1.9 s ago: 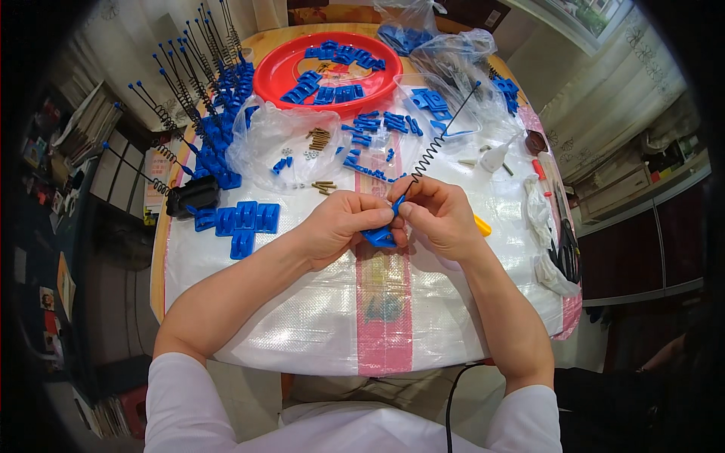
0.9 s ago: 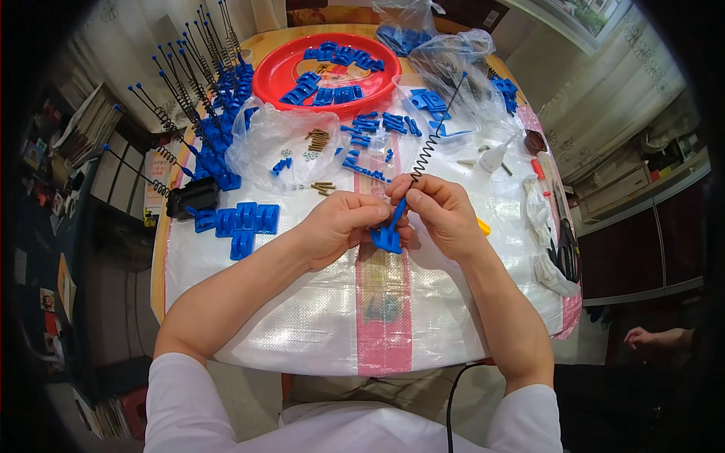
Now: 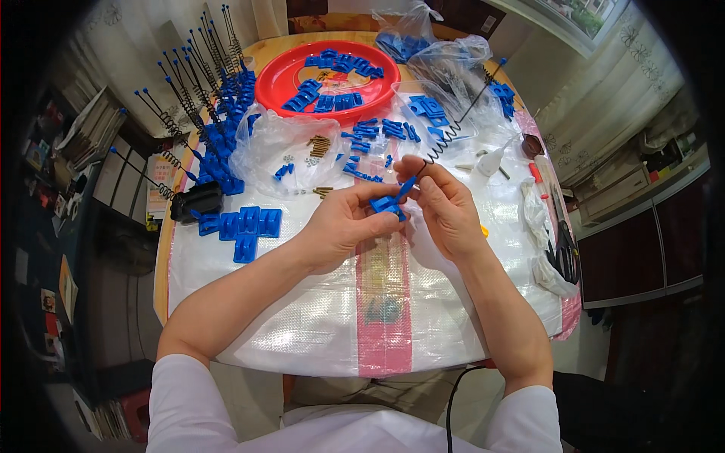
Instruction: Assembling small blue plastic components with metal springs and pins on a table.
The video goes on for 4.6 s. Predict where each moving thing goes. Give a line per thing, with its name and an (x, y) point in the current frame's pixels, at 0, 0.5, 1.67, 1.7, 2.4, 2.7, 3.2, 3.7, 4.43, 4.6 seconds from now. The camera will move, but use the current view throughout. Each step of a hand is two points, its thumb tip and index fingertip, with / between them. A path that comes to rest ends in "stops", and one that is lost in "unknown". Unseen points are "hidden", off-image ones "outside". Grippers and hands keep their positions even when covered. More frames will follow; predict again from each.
black spring antenna with blue plastic base: (435, 152) (329, 85) (317, 86) (317, 86) (433, 145) (439, 159) (454, 172) (454, 177) (413, 186) (414, 186)
left hand: (397, 220)/(402, 193) (360, 160)/(339, 145) (358, 159)/(329, 149) (359, 160)/(329, 149) (402, 230)/(383, 198) (395, 224)/(386, 192) (387, 211)/(373, 161) (384, 211)/(373, 160) (384, 224)/(391, 199) (387, 228)/(393, 204)
right hand: (424, 178)/(405, 162) (419, 184)/(407, 157) (408, 198)/(405, 209) (407, 198)/(403, 208) (434, 167)/(419, 153) (422, 177)/(416, 170) (426, 178)/(421, 172) (423, 185)/(419, 177) (403, 207)/(405, 199) (403, 209)/(406, 200)

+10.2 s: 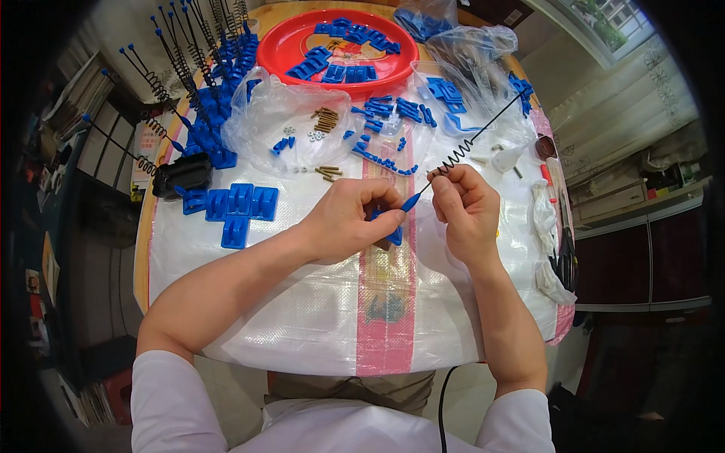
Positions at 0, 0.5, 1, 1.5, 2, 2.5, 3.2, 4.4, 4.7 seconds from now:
black spring antenna with blue plastic base: (447, 164) (440, 162) (435, 165) (440, 167) (441, 167) (439, 166) (436, 162) (422, 161) (430, 163)
right hand: (433, 180)/(431, 179) (426, 183)/(420, 184) (410, 200)/(404, 197) (413, 199)/(406, 196) (413, 198)/(407, 196) (416, 193)/(408, 192) stops

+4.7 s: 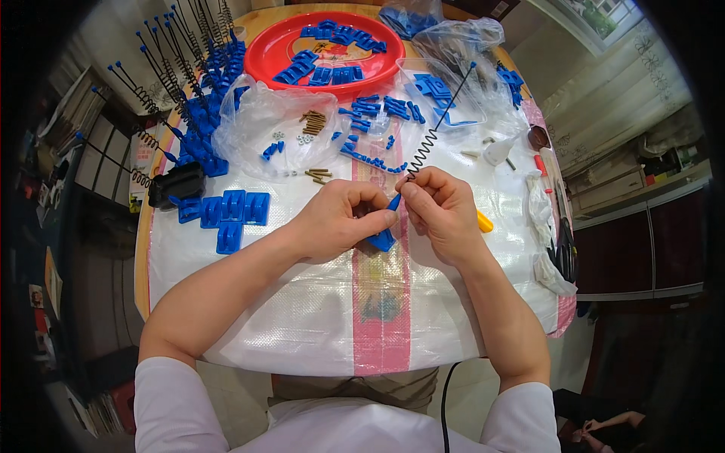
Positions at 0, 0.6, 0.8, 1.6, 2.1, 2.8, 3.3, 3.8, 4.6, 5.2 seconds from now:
left hand: (392, 219)/(389, 224) (394, 223)/(386, 226) (394, 224)/(386, 227) (393, 225)/(383, 229) (391, 217)/(391, 221) (380, 202)/(390, 212) (378, 199)/(388, 212) (386, 207)/(392, 210) (386, 203)/(395, 213) (386, 201)/(391, 214)

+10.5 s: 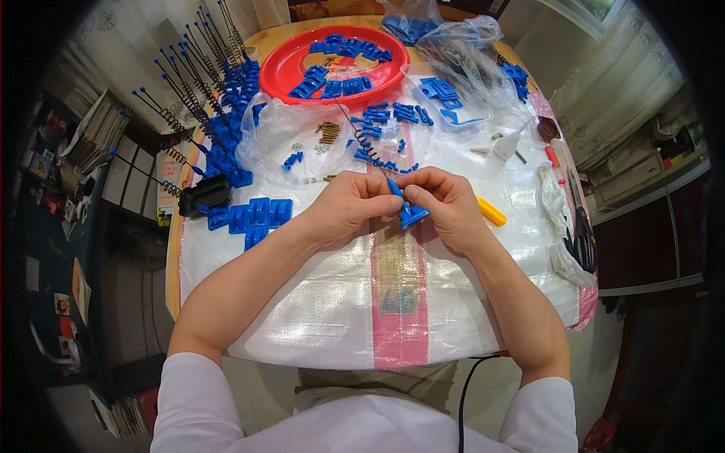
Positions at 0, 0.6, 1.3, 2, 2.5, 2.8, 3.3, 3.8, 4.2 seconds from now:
black spring antenna with blue plastic base: (373, 156) (381, 153) (354, 141) (343, 142) (341, 142) (340, 144) (341, 145) (355, 141) (367, 149)
left hand: (400, 202)/(403, 206) (400, 201)/(404, 193) (378, 168)/(390, 160) (361, 157)/(376, 154) (360, 156)/(375, 152) (360, 157)/(375, 151) (360, 157)/(368, 151) (369, 165)/(370, 160) (376, 172)/(375, 165)
right hand: (406, 191)/(398, 184) (406, 193)/(399, 176) (397, 209)/(400, 166) (413, 178)/(405, 160) (401, 196)/(407, 157) (399, 201)/(408, 153) (400, 203)/(410, 157) (433, 164)/(431, 148) (433, 164)/(430, 149)

